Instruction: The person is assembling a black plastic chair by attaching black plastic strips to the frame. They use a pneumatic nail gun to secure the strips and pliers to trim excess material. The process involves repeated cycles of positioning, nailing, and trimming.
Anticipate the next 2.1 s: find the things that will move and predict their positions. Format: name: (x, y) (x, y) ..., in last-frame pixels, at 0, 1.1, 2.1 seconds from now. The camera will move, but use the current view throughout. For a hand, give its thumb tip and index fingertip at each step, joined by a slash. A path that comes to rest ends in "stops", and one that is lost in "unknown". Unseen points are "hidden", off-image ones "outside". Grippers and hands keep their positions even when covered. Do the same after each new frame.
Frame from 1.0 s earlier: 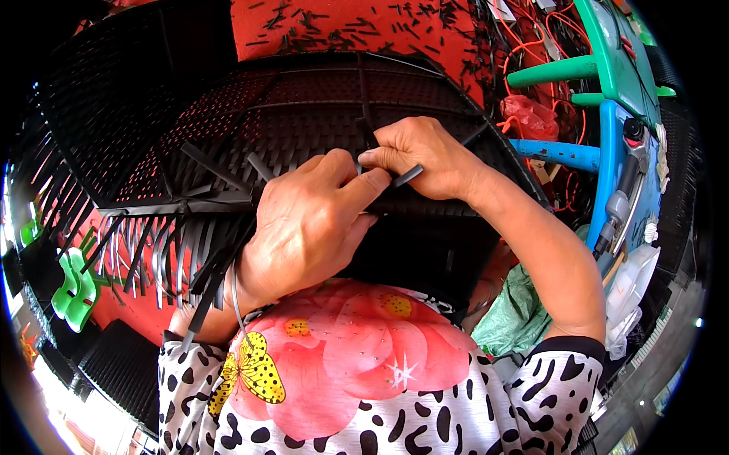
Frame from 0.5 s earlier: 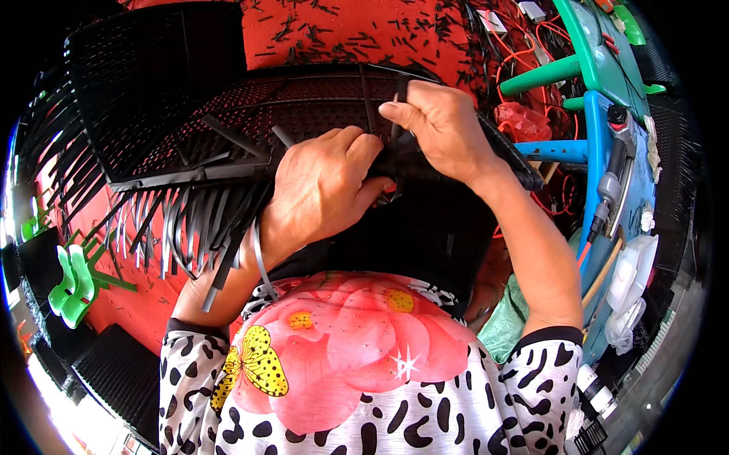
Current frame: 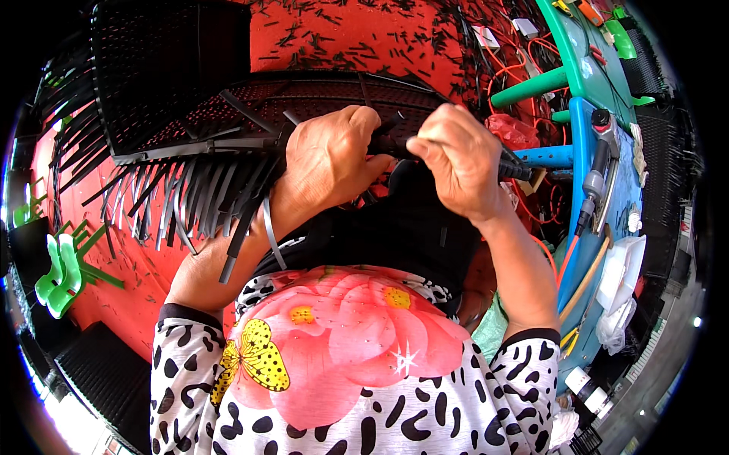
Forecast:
black woven chair frame: (273, 108) (329, 50) (296, 41)
black plastic strip: (401, 146) outside outside
left hand: (383, 162)/(369, 130) (415, 15)/outside (416, 38)/(413, 13)
right hand: (401, 145)/(421, 146) outside outside

